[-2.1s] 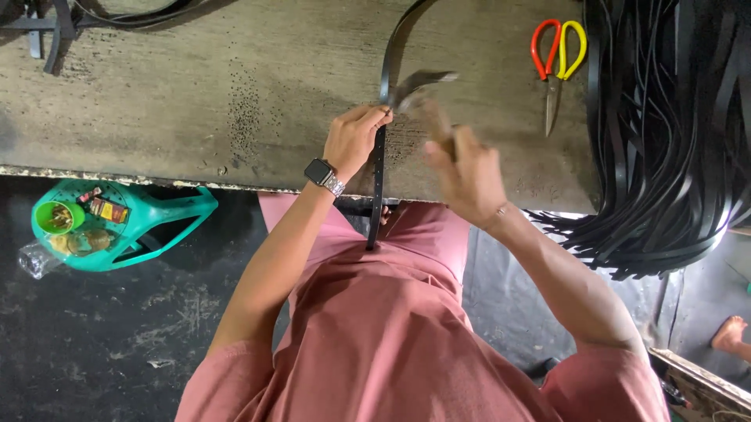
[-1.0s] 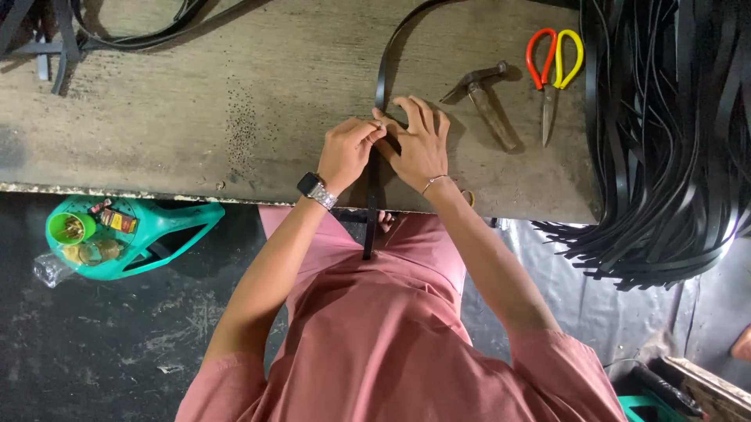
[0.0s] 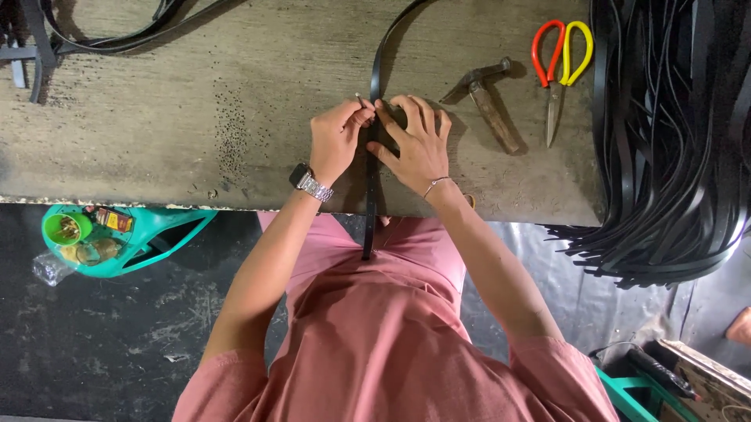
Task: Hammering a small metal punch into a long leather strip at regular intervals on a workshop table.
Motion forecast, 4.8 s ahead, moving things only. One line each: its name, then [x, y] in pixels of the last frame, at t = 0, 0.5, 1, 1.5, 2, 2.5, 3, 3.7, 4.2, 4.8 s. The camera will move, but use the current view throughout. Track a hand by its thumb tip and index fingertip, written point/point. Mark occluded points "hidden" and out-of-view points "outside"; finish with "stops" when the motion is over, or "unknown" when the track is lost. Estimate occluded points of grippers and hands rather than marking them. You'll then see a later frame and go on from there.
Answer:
wooden-handled hammer: [486, 103] [486, 103] [486, 103] [486, 103] [486, 103] [486, 103] [459, 118] [405, 163] [464, 109] [464, 109]
small metal punch: [364, 107] [371, 105] [368, 107] [365, 105] [365, 107] [376, 116] [376, 118] [372, 127] [373, 118] [330, 78]
left hand: [369, 106]/[374, 109] [375, 110]/[375, 115] [374, 111]/[377, 117] [372, 108]/[376, 114] [372, 109]/[376, 115] [376, 117]/[379, 124] [379, 121]/[378, 126] [372, 121]/[372, 126] [375, 122]/[373, 124] [332, 76]/[340, 80]
right hand: [367, 144]/[376, 106] [369, 145]/[379, 106] [371, 146]/[378, 109] [370, 144]/[378, 106] [370, 144]/[378, 107] [452, 120]/[480, 93] [446, 141]/[468, 142] [412, 174]/[438, 180] [466, 117]/[481, 92] [364, 138]/[367, 109]

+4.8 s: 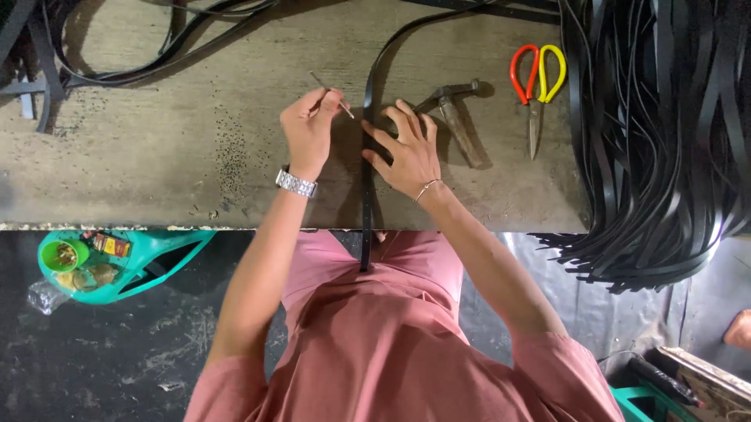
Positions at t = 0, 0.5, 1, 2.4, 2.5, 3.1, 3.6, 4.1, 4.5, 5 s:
wooden-handled hammer: [454, 121] [454, 121] [454, 121] [421, 141] [446, 129] [454, 120] stops
small metal punch: [332, 95] [356, 107] [363, 110] [372, 130] [370, 121] [372, 125] [322, 126] [338, 146] stops
long black leather strip: [368, 91] [367, 87] [367, 87] [368, 98] [369, 89] [368, 90] [365, 85] [365, 96] [388, 105] [377, 104]
left hand: [334, 92]/[341, 97] [362, 111]/[366, 113] [369, 114]/[370, 117] [378, 124]/[377, 127] [378, 124]/[376, 127] [373, 125]/[371, 125] [325, 111]/[323, 122] [344, 158]/[348, 153] [381, 160]/[394, 139] [373, 124]/[374, 99]
right hand: [364, 150]/[367, 122] [366, 151]/[375, 127] [366, 152]/[372, 121] [416, 159]/[442, 161] [432, 151]/[455, 150] [380, 143]/[382, 121] [376, 133]/[380, 114] [375, 179]/[379, 170] [404, 186]/[402, 175] [432, 188]/[426, 174]

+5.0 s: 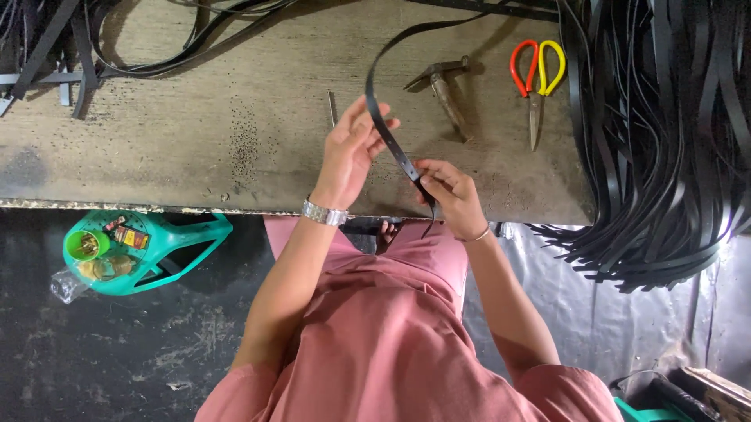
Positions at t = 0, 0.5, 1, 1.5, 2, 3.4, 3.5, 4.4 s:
long black leather strip: [372, 100] [299, 93] [220, 108] [230, 79] outside hidden hidden hidden
left hand: [365, 116]/[369, 95] [281, 86]/[267, 74] [144, 97]/[132, 75] [19, 72]/[4, 68] outside [467, 199]/[476, 198] [499, 220]/[509, 220] [524, 224]/[518, 226]
right hand: [424, 180]/[419, 167] [456, 154]/[449, 146] [451, 137]/[447, 129] [494, 78]/[490, 79] outside [594, 249]/[603, 243] [585, 256]/[596, 250] [499, 238]/[495, 236]

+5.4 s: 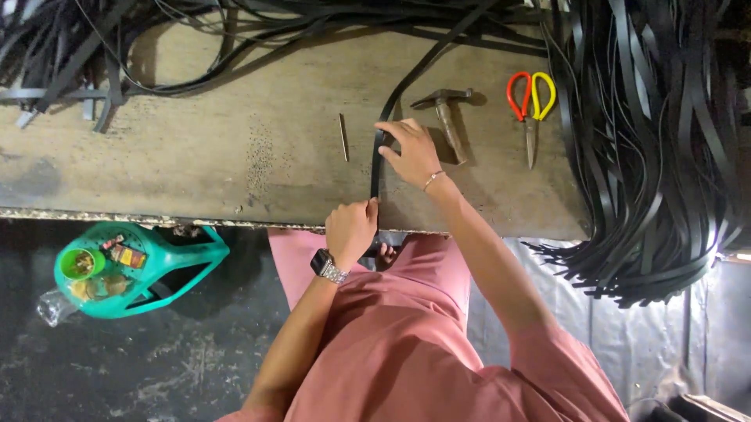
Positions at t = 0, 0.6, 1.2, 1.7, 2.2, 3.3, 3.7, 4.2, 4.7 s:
small metal punch: [344, 137] [344, 137] [344, 137] [344, 137] [331, 100] [348, 115] [358, 131] [356, 134] [362, 138]
long black leather strip: [391, 103] [374, 102] stops
left hand: [376, 201]/[368, 221] [373, 200]/[363, 220] [381, 199]/[365, 220] [324, 132]/[316, 143] [325, 114]/[322, 114] [343, 132]/[333, 135] [360, 139]/[361, 135] [362, 145]/[360, 144] [366, 148]/[364, 145]
right hand: [381, 151]/[376, 126] [367, 144]/[364, 114] [366, 162]/[365, 123] [362, 176]/[365, 130] [364, 186]/[367, 129] [366, 186]/[368, 129] stops

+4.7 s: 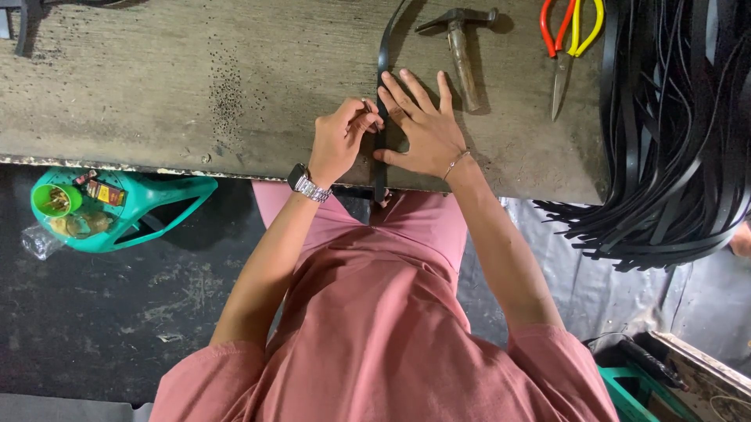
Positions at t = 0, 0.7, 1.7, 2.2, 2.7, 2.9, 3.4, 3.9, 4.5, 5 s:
wooden-handled hammer: [460, 54] [460, 54] [492, 164] [510, 107] [492, 92] stops
small metal punch: [372, 117] [382, 121] [388, 124] [389, 126] [386, 129] [374, 109] [365, 101] [372, 105] [377, 105] [384, 119]
long black leather strip: [384, 56] [384, 60] [384, 64] [385, 66] [385, 66] [386, 62] [382, 63] [383, 63] [385, 63] [381, 71]
left hand: [374, 116]/[373, 112] [383, 128]/[384, 124] [383, 122]/[389, 123] [382, 127]/[386, 129] [387, 135]/[386, 133] [371, 110]/[373, 119] [370, 100]/[374, 105] [379, 108]/[381, 113] [386, 111]/[379, 121] [382, 118]/[385, 123]
right hand: [375, 154]/[380, 88] [428, 98]/[445, 73] [460, 182]/[484, 180] [490, 130]/[508, 140] [391, 143]/[386, 103] [375, 145]/[381, 110] [370, 153]/[381, 102] [372, 152]/[383, 103] [372, 154]/[384, 104] [486, 112]/[506, 97]

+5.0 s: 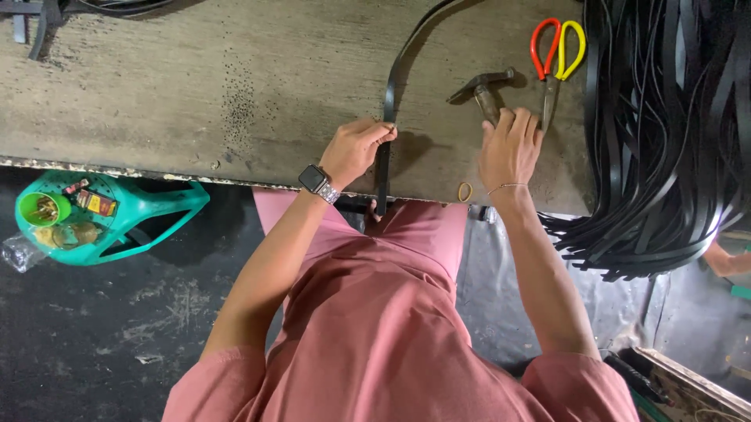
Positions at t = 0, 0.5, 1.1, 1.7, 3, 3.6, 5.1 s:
wooden-handled hammer: [489, 108] [432, 147] [498, 123] [496, 108] [496, 108] [480, 115] [495, 102]
small metal punch: [392, 129] [392, 130] [395, 130] [391, 136] [385, 110] [392, 122] [388, 119]
right hand: [483, 126]/[501, 113] [419, 163]/[441, 165] [475, 138]/[496, 143] [380, 151]/[386, 118] [386, 154]/[394, 121] [466, 135]/[486, 137] [384, 145]/[392, 107]

